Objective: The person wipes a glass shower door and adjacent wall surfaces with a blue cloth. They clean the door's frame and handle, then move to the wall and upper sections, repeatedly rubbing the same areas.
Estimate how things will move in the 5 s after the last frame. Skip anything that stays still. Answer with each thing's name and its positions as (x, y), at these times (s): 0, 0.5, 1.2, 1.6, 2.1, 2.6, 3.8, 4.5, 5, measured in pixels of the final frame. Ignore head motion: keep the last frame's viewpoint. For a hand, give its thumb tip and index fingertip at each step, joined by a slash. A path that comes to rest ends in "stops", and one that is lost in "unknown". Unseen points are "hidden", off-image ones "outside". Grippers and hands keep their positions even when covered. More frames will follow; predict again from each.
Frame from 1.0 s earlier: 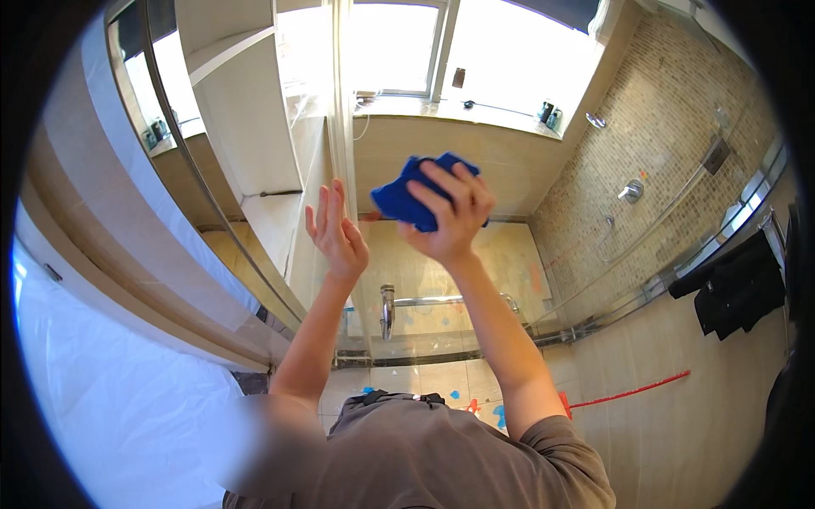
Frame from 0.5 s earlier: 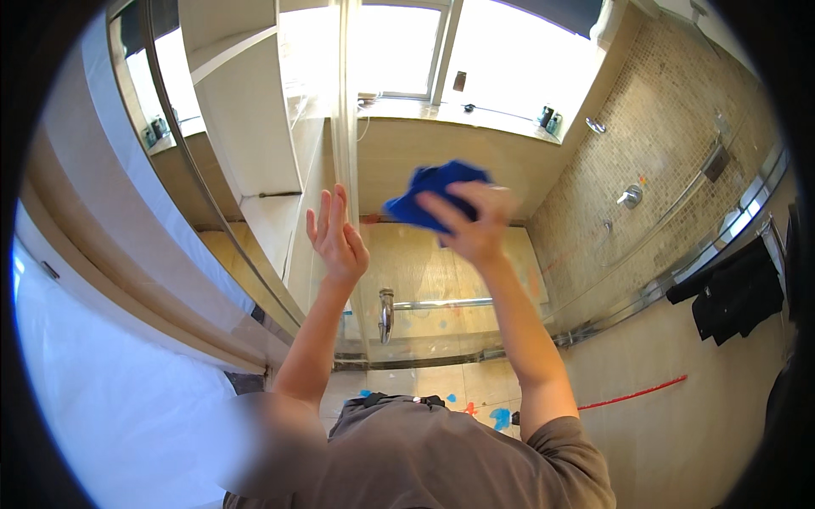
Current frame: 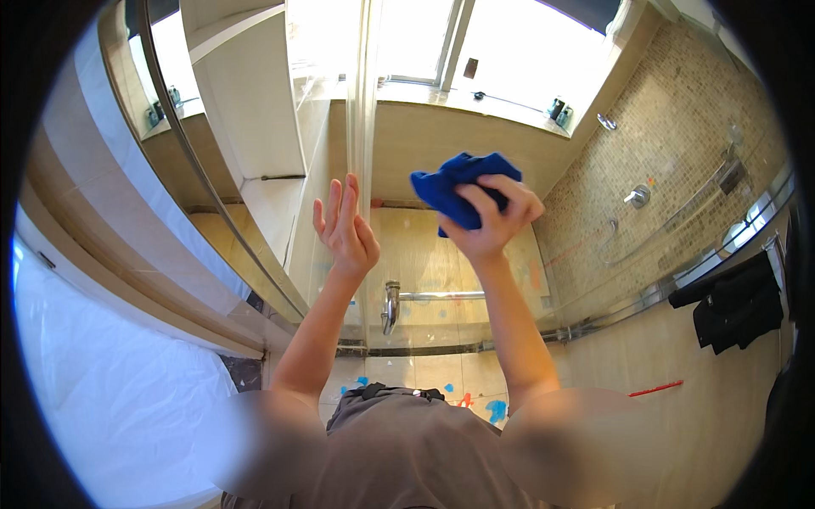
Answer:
blue cloth: (463, 188) (410, 197) (399, 245) (475, 177) (460, 199) (423, 252) (388, 281) (450, 161) (465, 90)
left hand: (356, 216)/(345, 186) (352, 213)/(349, 185) (352, 212)/(341, 190) (364, 208)/(352, 193) (358, 205)/(348, 193) (358, 204)/(347, 193) (355, 210)/(348, 201) stops
right hand: (438, 204)/(458, 191) (397, 218)/(402, 202) (388, 261)/(382, 251) (464, 202)/(475, 179) (440, 221)/(458, 202) (409, 268)/(409, 255) (378, 290)/(371, 288) (443, 180)/(439, 170) (436, 123)/(458, 96)

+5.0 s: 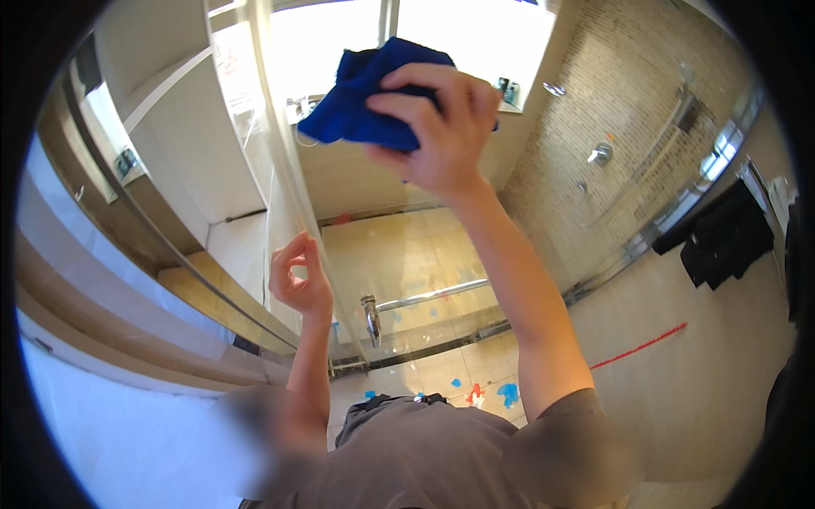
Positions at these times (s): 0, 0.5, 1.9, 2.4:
blue cloth: (382, 97) (410, 191) (531, 94) (430, 230)
left hand: (309, 241)/(300, 235) (342, 198)/(325, 169) (393, 162)/(401, 116) (400, 157)/(419, 118)
right hand: (361, 137)/(375, 106) (391, 214)/(390, 198) (506, 79)/(537, 64) (411, 249)/(416, 234)

